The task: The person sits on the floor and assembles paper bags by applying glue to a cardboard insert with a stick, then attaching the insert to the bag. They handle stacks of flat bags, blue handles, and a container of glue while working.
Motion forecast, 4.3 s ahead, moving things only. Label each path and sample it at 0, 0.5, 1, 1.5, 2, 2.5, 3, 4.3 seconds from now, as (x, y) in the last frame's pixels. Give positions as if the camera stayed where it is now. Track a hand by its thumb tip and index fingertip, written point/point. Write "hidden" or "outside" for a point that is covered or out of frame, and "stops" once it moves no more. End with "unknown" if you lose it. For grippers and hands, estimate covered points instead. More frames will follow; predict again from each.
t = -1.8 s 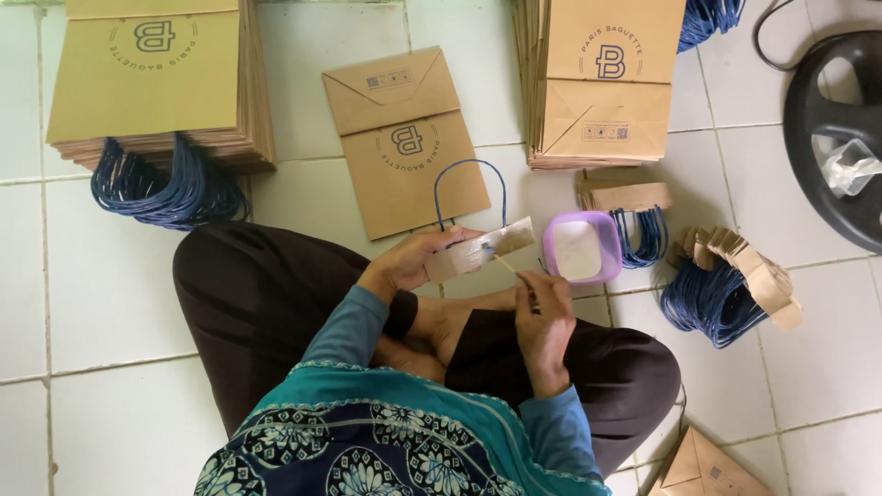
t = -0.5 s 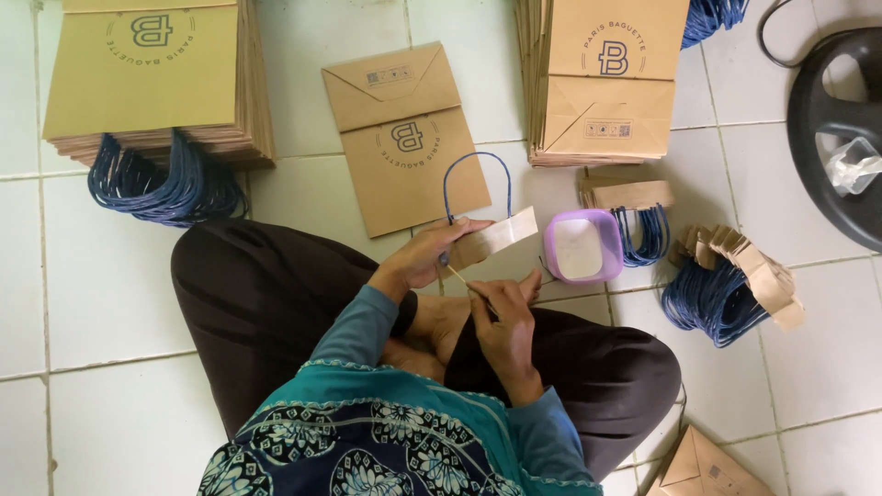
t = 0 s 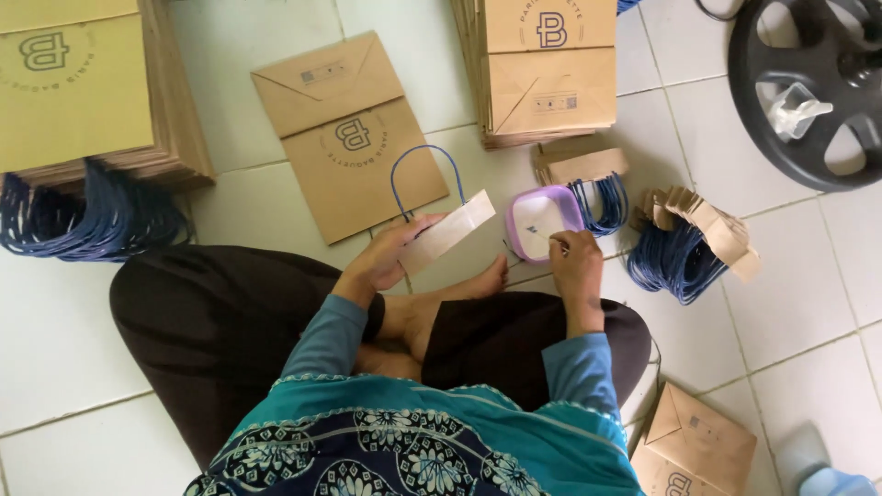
glue brush stick: (546, 238) (543, 243) (548, 236) (452, 264) stops
right hand: (553, 242)/(554, 239) (550, 246)/(551, 245) (558, 243)/(557, 240) (472, 274)/(466, 269) (474, 274)/(471, 269) (478, 270)/(475, 262) (469, 274)/(463, 266) (476, 266)/(474, 263)

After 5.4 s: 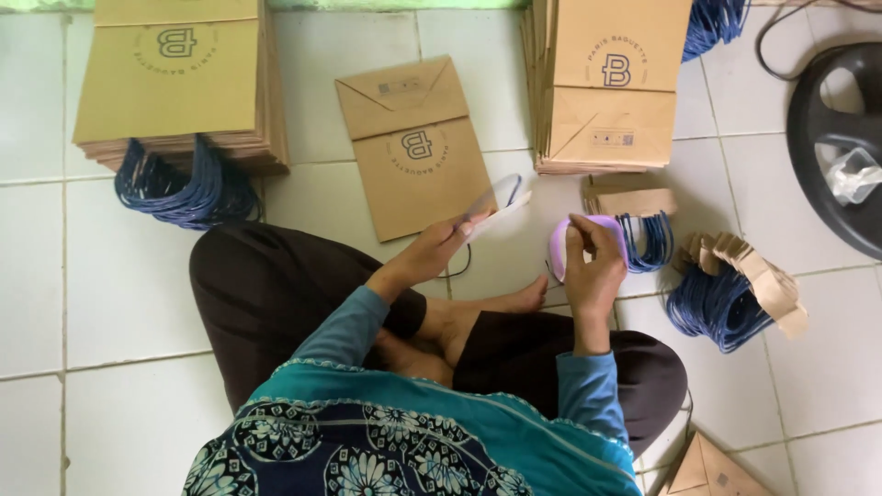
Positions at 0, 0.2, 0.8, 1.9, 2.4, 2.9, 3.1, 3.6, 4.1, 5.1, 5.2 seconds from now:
blue cord handle with cardboard insert: (493, 215) (484, 234) (547, 176) (453, 225) stops
left hand: (472, 220)/(488, 212) (466, 237)/(472, 236) (424, 157)/(421, 124) (424, 207)/(425, 207) (427, 208)/(426, 210) (430, 214)/(429, 214) stops
right hand: (574, 226)/(575, 213) (502, 243)/(492, 222) (594, 196)/(593, 189) (485, 242)/(487, 241) (472, 226)/(474, 226) stops

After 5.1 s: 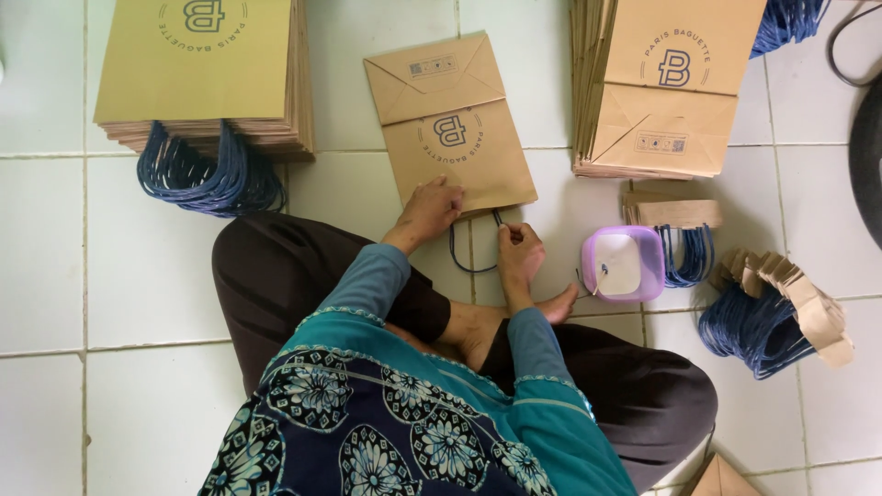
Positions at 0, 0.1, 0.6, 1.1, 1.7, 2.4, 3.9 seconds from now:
blue cord handle with cardboard insert: (477, 223) (477, 223) (476, 223) (469, 197) (457, 180) (456, 180) (459, 224)
left hand: (459, 213)/(458, 211) (459, 214)/(458, 212) (432, 237)/(463, 211) (439, 208)/(447, 199) (417, 185)/(422, 185) (416, 187)/(421, 184) (433, 211)/(441, 195)
right hand: (503, 227)/(505, 228) (503, 226)/(503, 227) (501, 224)/(502, 224) (501, 199)/(496, 168) (488, 184)/(490, 184) (492, 184)/(491, 183) (501, 220)/(475, 193)

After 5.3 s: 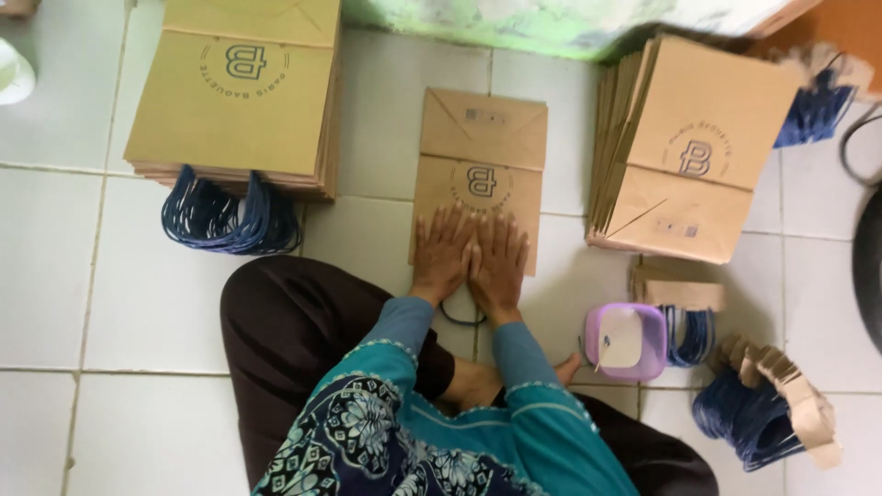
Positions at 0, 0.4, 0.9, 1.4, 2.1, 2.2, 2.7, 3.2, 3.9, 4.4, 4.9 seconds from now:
brown Paris Baguette paper bag: (481, 180) (481, 180) (481, 180) (483, 176) (444, 96) (376, 41) (256, 72) (251, 74) (243, 71) stops
brown Paris Baguette paper bag: (697, 153) (697, 153) (697, 153) (697, 153) (697, 153) (697, 153) (697, 153) (697, 153) (697, 153) (706, 148) (647, 88)
left hand: (472, 244)/(475, 217) (472, 243)/(473, 213) (473, 242)/(477, 212) (442, 247)/(417, 212) (351, 168)/(337, 122) (248, 136)/(233, 94) (158, 128)/(152, 114) (165, 135)/(162, 119) (613, 222)/(591, 188) (623, 217)/(598, 189) (604, 175)/(577, 104)
right hand: (475, 247)/(483, 217) (474, 246)/(481, 217) (476, 248)/(483, 219) (527, 252)/(554, 232) (517, 198)/(536, 175) (458, 179)/(479, 152) (291, 159)/(336, 125) (272, 126)/(328, 102) (714, 254)/(744, 251) (739, 253)/(768, 245) (654, 239)/(656, 210)

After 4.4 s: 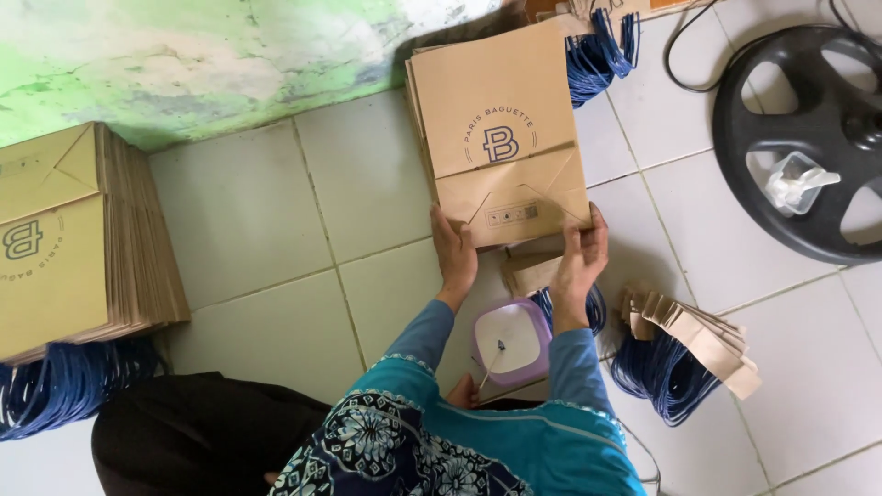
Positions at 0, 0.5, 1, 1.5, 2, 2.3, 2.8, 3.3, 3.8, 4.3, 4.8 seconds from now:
glue brush stick: (491, 366) (491, 366) (491, 366) (491, 366) (491, 366) (491, 366) (491, 366) (491, 366) (491, 366) (491, 366) (512, 358)
brown Paris Baguette paper bag: (502, 138) (361, 130) (318, 266) (327, 281) stops
pair of blue cord handles with cardboard inserts: hidden hidden hidden hidden (565, 272) (577, 275) (593, 272) (371, 356) (317, 424) (327, 382) (338, 382)
left hand: (462, 225)/(435, 207) (383, 211)/(317, 163) (270, 306)/(259, 293) (312, 327)/(274, 303) (530, 281)/(537, 251) (542, 291)/(544, 264) (551, 282)/(556, 256) (351, 330)/(353, 303) (293, 360)/(307, 339) (337, 376)/(381, 358) (351, 376)/(391, 365)
right hand: (570, 222)/(593, 204) (443, 255)/(426, 231) (356, 269)/(336, 233) (385, 335)/(394, 301) (596, 320)/(611, 321) (600, 321)/(609, 320) (621, 322)/(629, 321) (416, 399)/(413, 404) (365, 431)/(365, 437) (403, 394)/(390, 392) (502, 366)/(513, 362)

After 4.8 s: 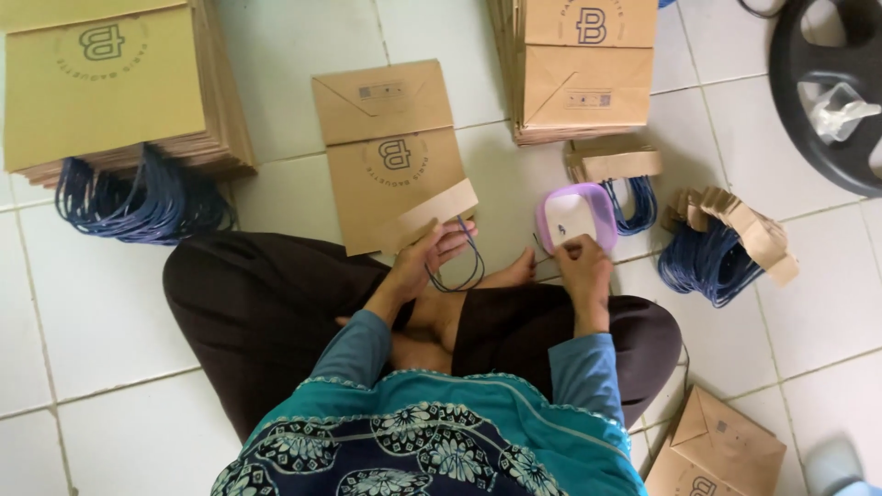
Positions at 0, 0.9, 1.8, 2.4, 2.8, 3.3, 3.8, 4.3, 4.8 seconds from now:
glue brush stick: (565, 241) (588, 223) (454, 244) (460, 237) (508, 217) (504, 218) (472, 237) (447, 251) (436, 248)
left hand: (435, 222)/(468, 221) (450, 239)/(467, 217) (458, 239)/(471, 218) (458, 241)/(472, 218) (456, 243)/(472, 219) (456, 244)/(476, 221) (454, 248)/(468, 216) (453, 243)/(470, 216) (453, 253)/(469, 222)
right hand: (555, 248)/(565, 247) (596, 238)/(594, 232) (464, 256)/(466, 252) (473, 252)/(473, 249) (523, 241)/(522, 240) (519, 240)/(518, 234) (485, 254)/(487, 251) (470, 269)/(465, 263) (454, 267)/(450, 262)

